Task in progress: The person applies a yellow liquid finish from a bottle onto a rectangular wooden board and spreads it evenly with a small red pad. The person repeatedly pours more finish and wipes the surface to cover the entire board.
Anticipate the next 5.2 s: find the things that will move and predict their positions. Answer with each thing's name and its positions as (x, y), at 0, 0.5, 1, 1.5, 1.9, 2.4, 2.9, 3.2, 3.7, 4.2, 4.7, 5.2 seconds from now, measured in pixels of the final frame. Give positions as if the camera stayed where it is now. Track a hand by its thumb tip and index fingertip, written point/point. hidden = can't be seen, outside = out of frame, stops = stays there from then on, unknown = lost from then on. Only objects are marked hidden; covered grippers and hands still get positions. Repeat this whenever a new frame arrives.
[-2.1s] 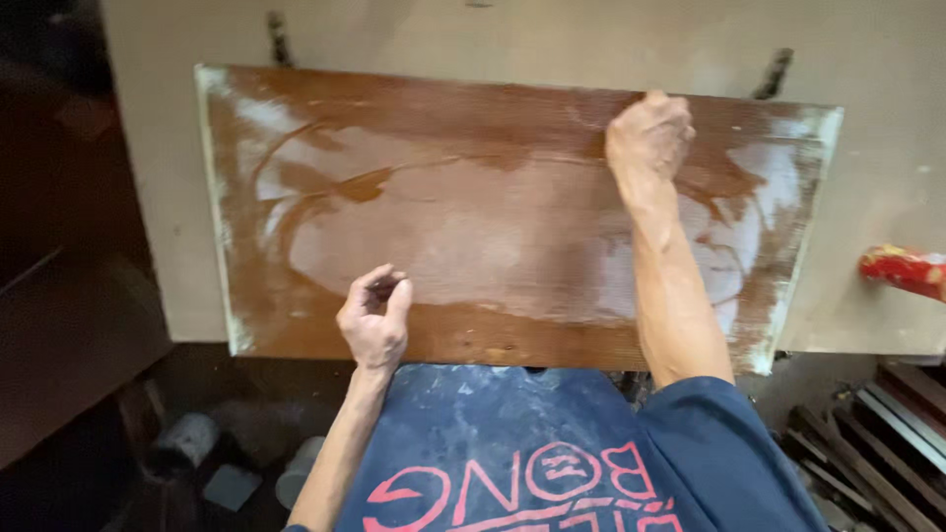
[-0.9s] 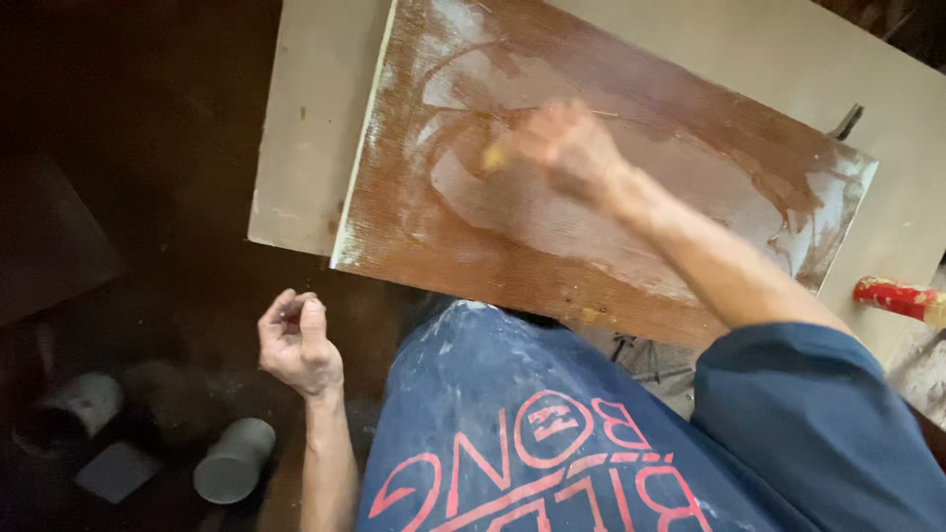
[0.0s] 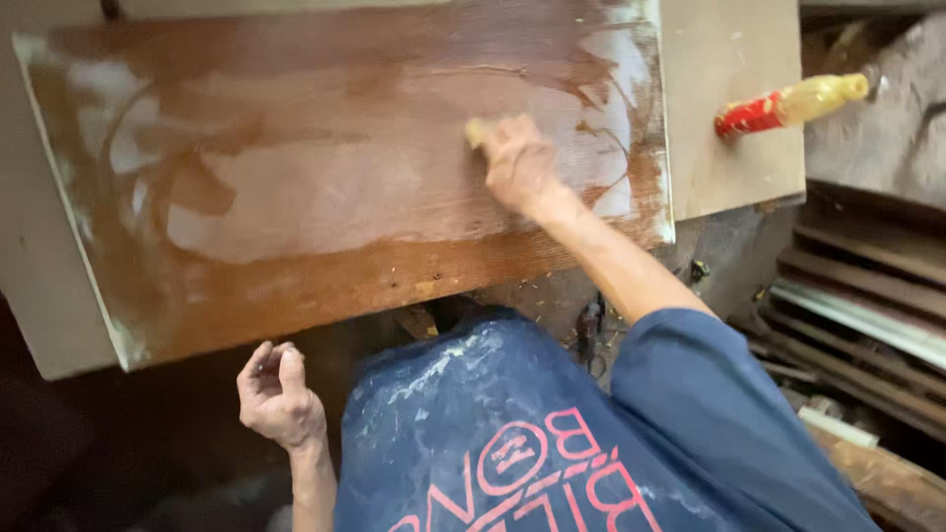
small red spreader pad: (479, 133) (526, 112) (579, 89) (162, 206) (532, 152) (561, 156) (545, 159) (543, 183) (522, 215) stops
yellow bottle with red label: (786, 106) (786, 106) (786, 106) (786, 106) (786, 106) (786, 106) (786, 106) (732, 45) (658, 3) outside outside outside
left hand: (286, 351)/(267, 344) (210, 306)/(192, 294) (158, 320)/(139, 311) (145, 355)/(125, 347) (206, 305)/(191, 294) (551, 200)/(541, 193) (546, 196)/(537, 199) (549, 223)/(541, 222) (534, 251)/(525, 251) stops
right hand: (517, 122)/(512, 123) (365, 115)/(370, 91) (502, 84)/(512, 94) (218, 194)/(183, 184) (544, 172)/(521, 160) (574, 155)/(577, 152) (726, 122)/(795, 116) (712, 84)/(754, 35) (680, 31)/outside (682, 16)/outside (685, 13)/outside (690, 13)/outside

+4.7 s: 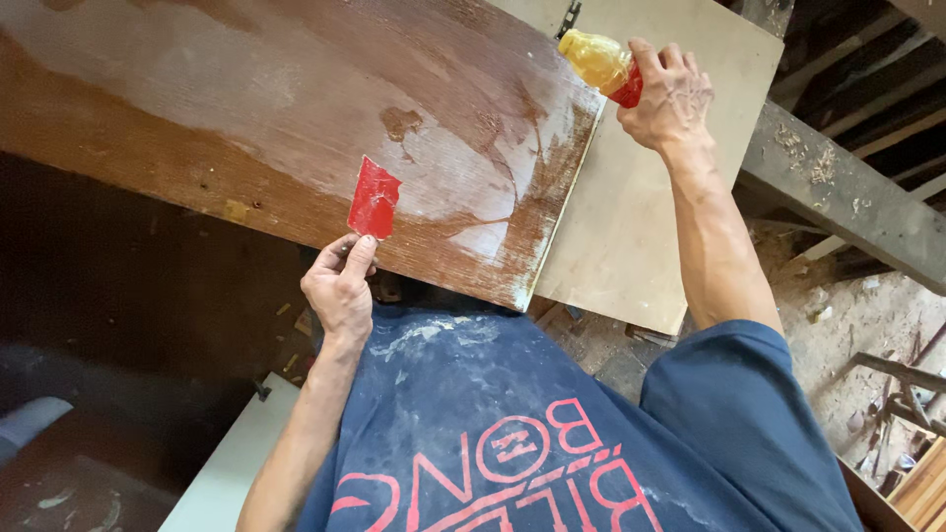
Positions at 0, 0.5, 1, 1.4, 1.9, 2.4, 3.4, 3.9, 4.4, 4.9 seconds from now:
small red spreader pad: (374, 198) (374, 198) (377, 195) (374, 192) (382, 194) (378, 181) (422, 158) (455, 173) (544, 158) (612, 93)
yellow bottle with red label: (605, 68) (610, 67) (611, 66) (608, 66) (623, 108) (730, 67) outside (773, 175) (708, 213) (712, 207)
left hand: (366, 239)/(363, 237) (366, 238)/(363, 237) (369, 236)/(365, 234) (368, 234)/(363, 232) (372, 234)/(368, 232) (366, 220)/(361, 218) (403, 201)/(398, 195) (436, 206)/(433, 197) (514, 187)/(516, 185) (516, 183)/(507, 164)
right hand: (630, 112)/(635, 42) (633, 114)/(643, 43) (634, 112)/(645, 42) (631, 113)/(644, 43) (612, 151)/(646, 103) (676, 116)/(744, 59) (810, 153)/(925, 89) (682, 189)/(725, 156) (649, 218)/(700, 227) (609, 107)/(606, 101)

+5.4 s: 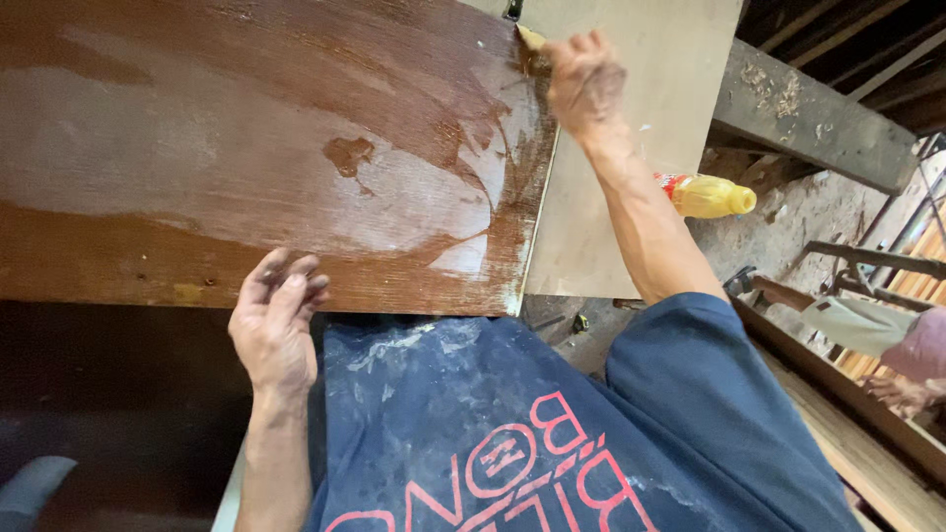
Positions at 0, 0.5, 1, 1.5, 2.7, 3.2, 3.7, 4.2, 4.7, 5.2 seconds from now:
small red spreader pad: (534, 41) (519, 40) (538, 45) (563, 60) (490, 134) (403, 124) (303, 112) (418, 138) (520, 162) (457, 132)
left hand: (294, 277)/(285, 253) (273, 280)/(261, 259) (267, 274)/(254, 252) (273, 265)/(261, 242) (223, 247)/(216, 221) (163, 237)/(160, 208) (130, 236)/(132, 208) (56, 216)/(53, 187) (32, 216)/(24, 186) (56, 254)/(48, 226)
right hand: (565, 58)/(552, 52) (541, 53)/(532, 56) (559, 63)/(550, 56) (574, 64)/(568, 61) (525, 158)/(517, 143) (471, 221)/(461, 210) (303, 148)/(316, 134) (430, 231)/(432, 229) (511, 183)/(498, 178) (464, 145)/(465, 146)

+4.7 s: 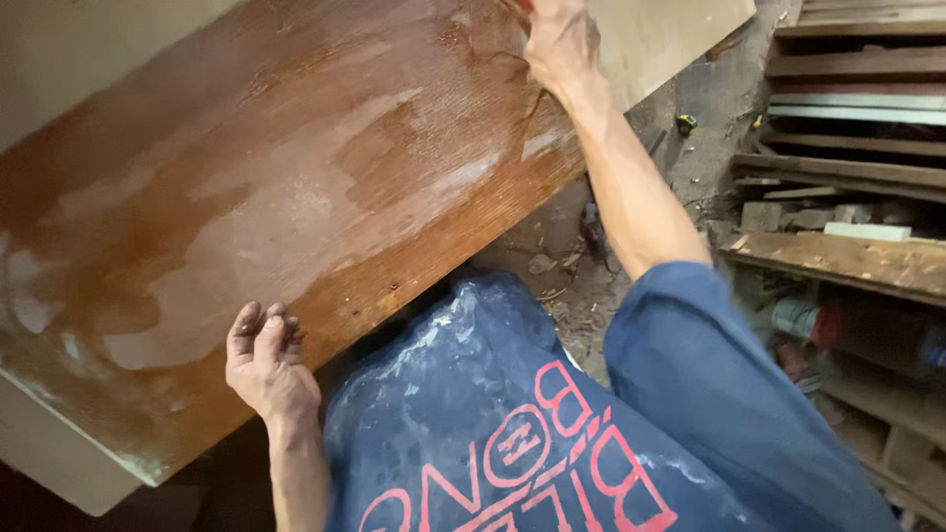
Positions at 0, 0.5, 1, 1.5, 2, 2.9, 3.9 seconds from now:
small red spreader pad: (522, 6) (451, 37) (492, 70) (537, 107) (420, 172) (228, 278) (156, 304)
left hand: (273, 323)/(254, 310) (301, 336)/(283, 325) (260, 367)/(240, 355) (297, 319)/(277, 305) (393, 299)/(374, 289) (288, 376)/(270, 365) (276, 413)/(264, 403)
right hand: (529, 32)/(514, 40) (466, 42)/(466, 43) (483, 52)/(473, 43) (534, 126)/(513, 117) (532, 137)/(534, 123) (305, 203)/(298, 196) (187, 295)/(176, 281)

